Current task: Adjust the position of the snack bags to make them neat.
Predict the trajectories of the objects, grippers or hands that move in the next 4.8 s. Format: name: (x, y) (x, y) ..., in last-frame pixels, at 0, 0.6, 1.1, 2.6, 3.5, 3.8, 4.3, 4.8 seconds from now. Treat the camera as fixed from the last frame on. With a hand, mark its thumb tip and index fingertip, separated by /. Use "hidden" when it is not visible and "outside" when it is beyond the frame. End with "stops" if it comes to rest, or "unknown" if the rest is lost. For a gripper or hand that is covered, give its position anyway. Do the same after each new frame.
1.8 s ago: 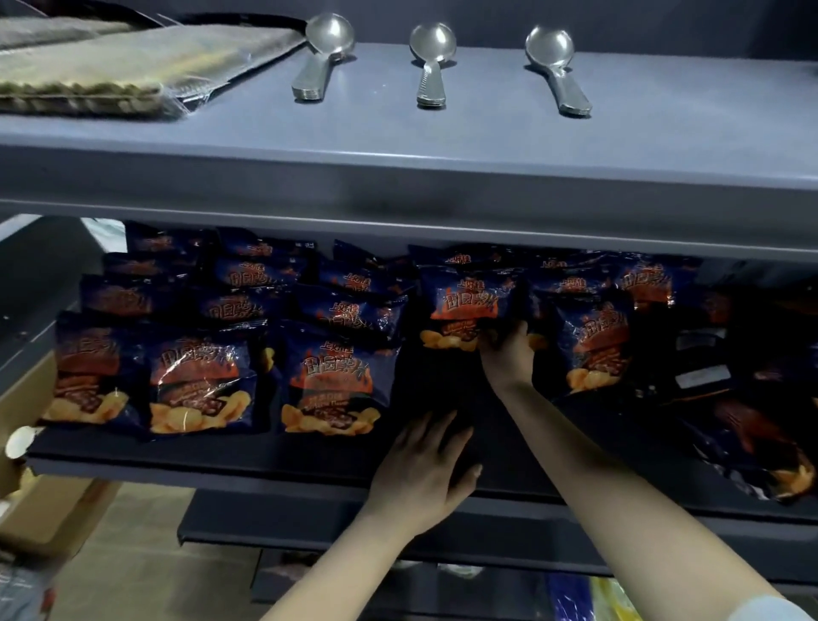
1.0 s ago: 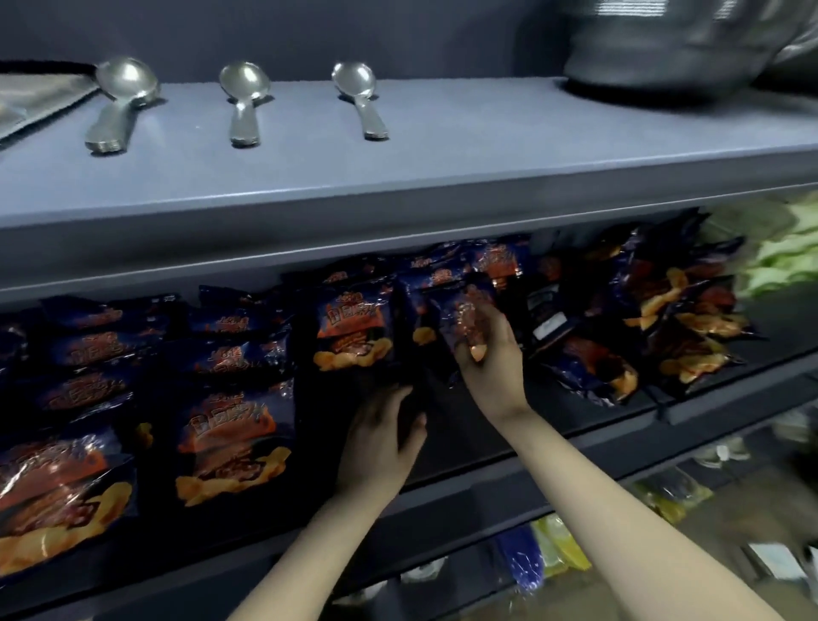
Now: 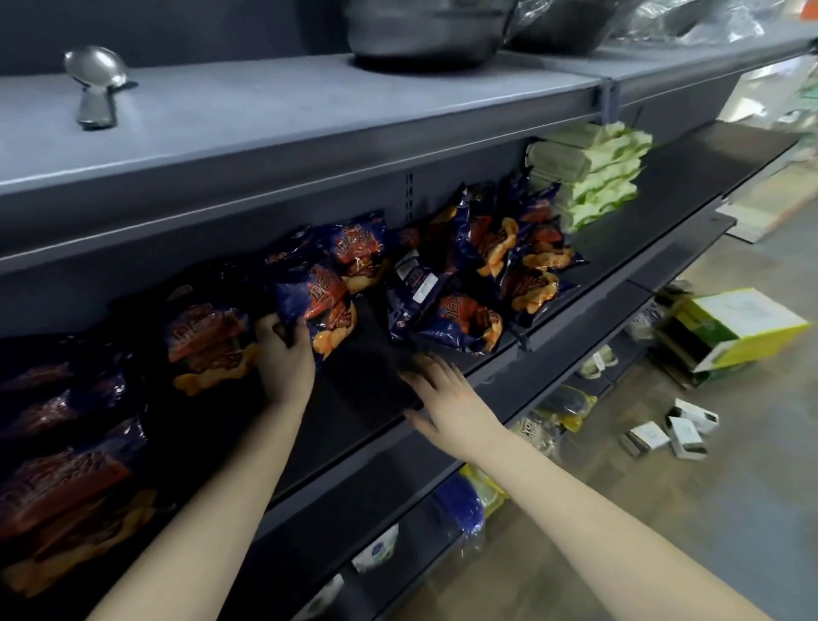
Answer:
blue and orange chip bag: (316, 307) (259, 394) (237, 372) (226, 373) (217, 373) stops
left hand: (299, 318)/(284, 314) (199, 407)/(184, 391) (243, 480)/(240, 438) (290, 499)/(278, 470) (292, 502)/(274, 474) (292, 500)/(274, 470) (293, 472)/(285, 450) (403, 333)/(389, 311)
right hand: (408, 417)/(404, 372) (285, 398)/(273, 364) (262, 382)/(254, 358) (265, 384)/(277, 345) (271, 377)/(286, 348) (269, 376)/(283, 347) (281, 364)/(288, 333) (426, 259)/(421, 234)

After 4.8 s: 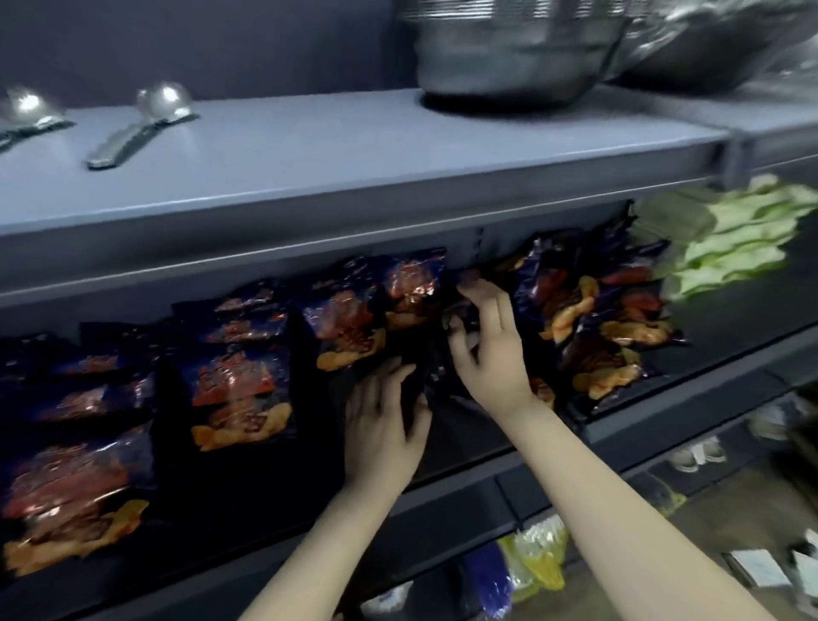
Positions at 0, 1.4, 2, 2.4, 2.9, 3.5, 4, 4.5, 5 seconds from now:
blue and orange chip bag: (514, 271) (534, 251) (429, 359) (324, 415) (255, 403) (153, 403) (148, 458) (215, 501) (237, 446)
left hand: (419, 397)/(411, 367) (545, 276)/(516, 214) (409, 374)/(384, 310) (269, 425)/(276, 366) (220, 495)/(235, 395) (127, 386)/(124, 396) (134, 411)/(120, 421) (245, 460)/(243, 403) (246, 527)/(246, 452)
right hand: (461, 319)/(462, 288) (543, 319)/(541, 276) (459, 319)/(454, 281) (358, 382)/(347, 351) (290, 368)/(293, 339) (238, 389)/(239, 349) (231, 428)/(236, 404) (225, 495)/(215, 458) (247, 451)/(273, 410)

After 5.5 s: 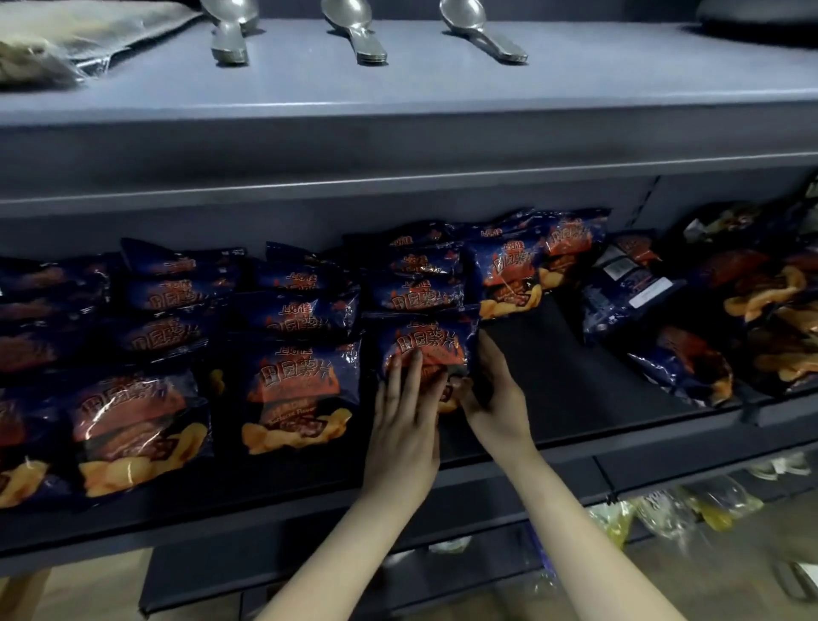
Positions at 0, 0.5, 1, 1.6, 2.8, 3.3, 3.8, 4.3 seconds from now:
blue and orange chip bag: (424, 359) (425, 362) (437, 374) stops
blue and orange chip bag: (626, 289) (626, 289) (626, 289) (631, 288) (594, 317) (634, 358) (591, 367) (565, 318)
left hand: (428, 433)/(440, 371) (449, 431)/(450, 370) (578, 346)/(576, 284) (647, 307)/(632, 244) (576, 330)/(541, 294) (635, 364)/(578, 312) (578, 384)/(547, 343) (548, 323)/(505, 291)
right hand: (457, 383)/(476, 331) (469, 368)/(485, 332) (634, 300)/(643, 266) (682, 359)/(655, 343) (618, 306)/(600, 283) (652, 300)/(642, 288) (600, 393)/(572, 345) (557, 334)/(563, 289)

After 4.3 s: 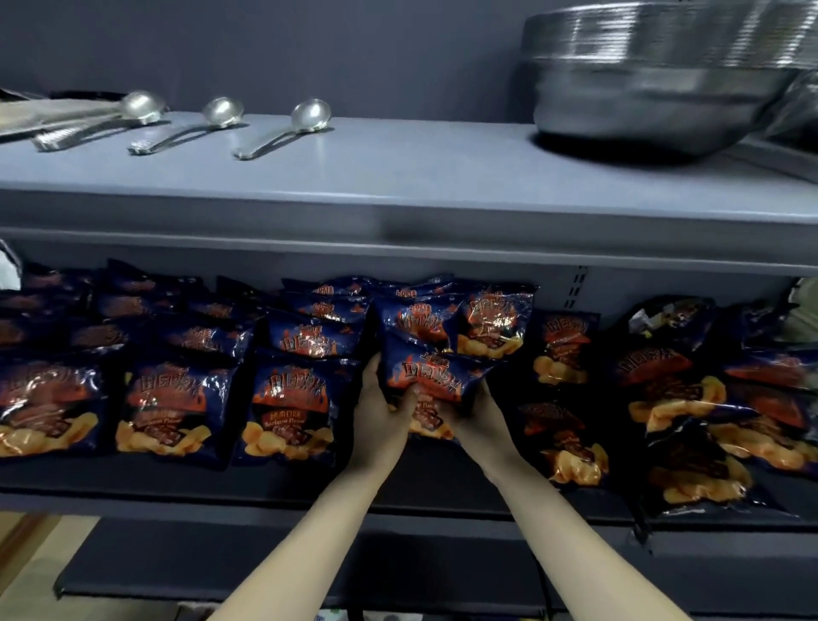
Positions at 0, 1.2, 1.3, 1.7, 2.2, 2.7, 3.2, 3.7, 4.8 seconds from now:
blue and orange chip bag: (429, 384) (415, 371) (411, 370) (410, 352) stops
blue and orange chip bag: (565, 444) (565, 444) (565, 444) (565, 444) (558, 446) (542, 407) (440, 432) (388, 445) (426, 411)
left hand: (417, 386)/(386, 349) (421, 418)/(391, 361) (439, 423)/(418, 366) (539, 484)/(570, 415) (546, 480)/(566, 418) (522, 402)/(516, 370) (433, 423)/(417, 395) (380, 424)/(361, 407) (418, 443)/(396, 392)
right hand: (432, 400)/(457, 358) (447, 410)/(473, 364) (452, 418)/(472, 367) (598, 464)/(599, 413) (586, 492)/(574, 446) (562, 425)/(614, 382) (440, 424)/(443, 411) (411, 411)/(398, 391) (449, 430)/(468, 404)

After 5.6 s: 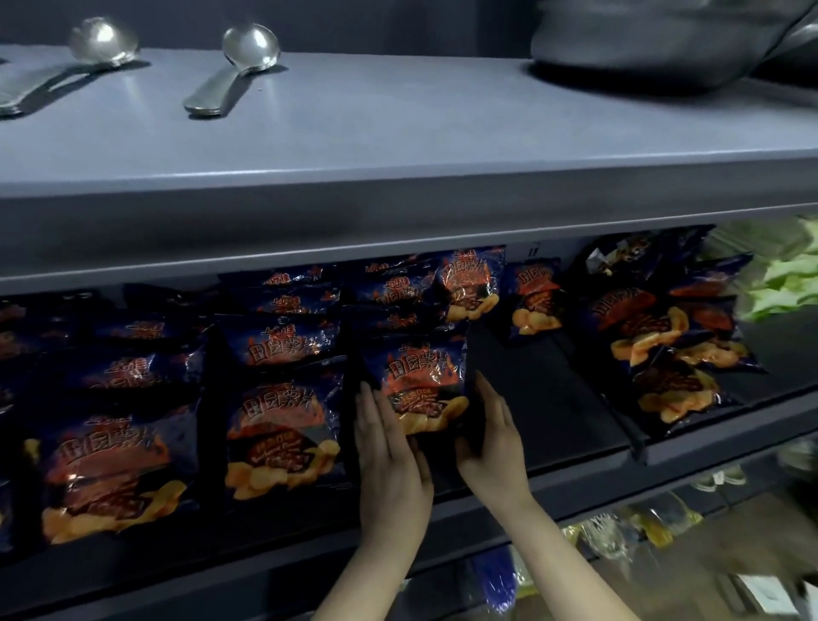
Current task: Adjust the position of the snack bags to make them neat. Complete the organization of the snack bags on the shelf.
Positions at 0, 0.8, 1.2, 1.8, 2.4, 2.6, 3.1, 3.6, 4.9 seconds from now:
blue and orange chip bag: (674, 392) (674, 392) (674, 392) (674, 392) (664, 400) (665, 387) (630, 391) (601, 382) (568, 381)
blue and orange chip bag: (636, 325) (636, 325) (636, 325) (636, 325) (636, 325) (635, 322) (627, 322) (654, 346) (654, 346)
left hand: (416, 450)/(379, 388) (447, 473)/(446, 411) (466, 464)/(467, 421) (625, 403)/(622, 359) (641, 390)/(601, 351) (625, 366)/(604, 338) (625, 384)/(569, 349) (607, 378)/(570, 329) (549, 370)/(602, 303)
right hand: (459, 435)/(474, 373) (469, 429)/(468, 385) (510, 416)/(517, 373) (683, 364)/(694, 321) (659, 389)/(678, 337) (675, 357)/(682, 313) (665, 367)/(646, 341) (600, 362)/(578, 339) (558, 393)/(555, 362)

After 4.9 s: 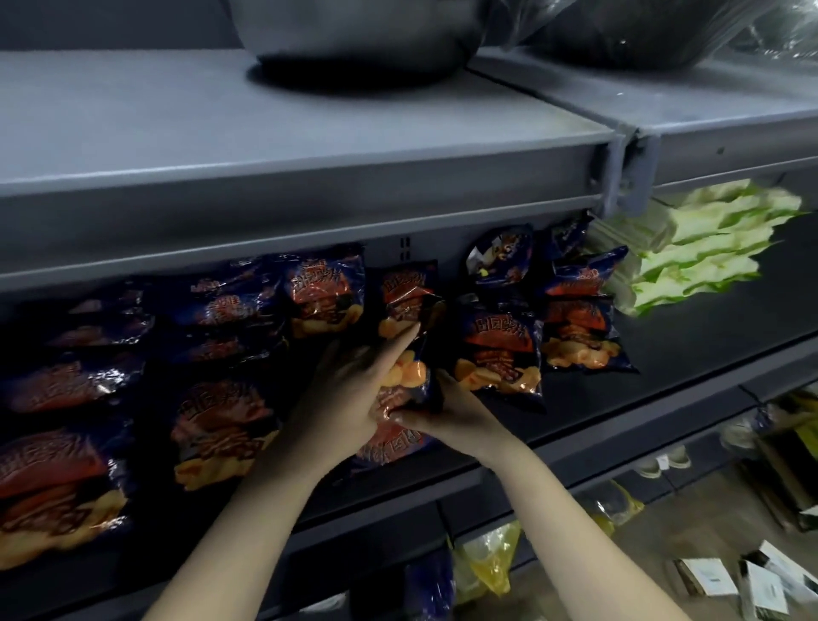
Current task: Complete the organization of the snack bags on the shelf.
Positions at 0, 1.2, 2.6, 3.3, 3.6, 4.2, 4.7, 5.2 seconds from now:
blue and orange chip bag: (394, 403) (387, 348) (337, 328) stops
blue and orange chip bag: (408, 294) (408, 294) (408, 294) (408, 294) (408, 294) (411, 303) (413, 295) (445, 237)
left hand: (377, 391)/(415, 317) (383, 328)/(364, 254) (386, 411)/(379, 380) (383, 409)/(376, 383) (385, 410)/(376, 384) (390, 407)/(381, 380) (384, 406)/(364, 360) (385, 406)/(368, 365)
right hand: (389, 415)/(400, 379) (402, 342)/(391, 319) (373, 328)/(397, 282) (476, 354)/(470, 327) (465, 328)/(461, 307) (426, 293)/(444, 266) (416, 285)/(432, 279) (464, 246)/(469, 238)

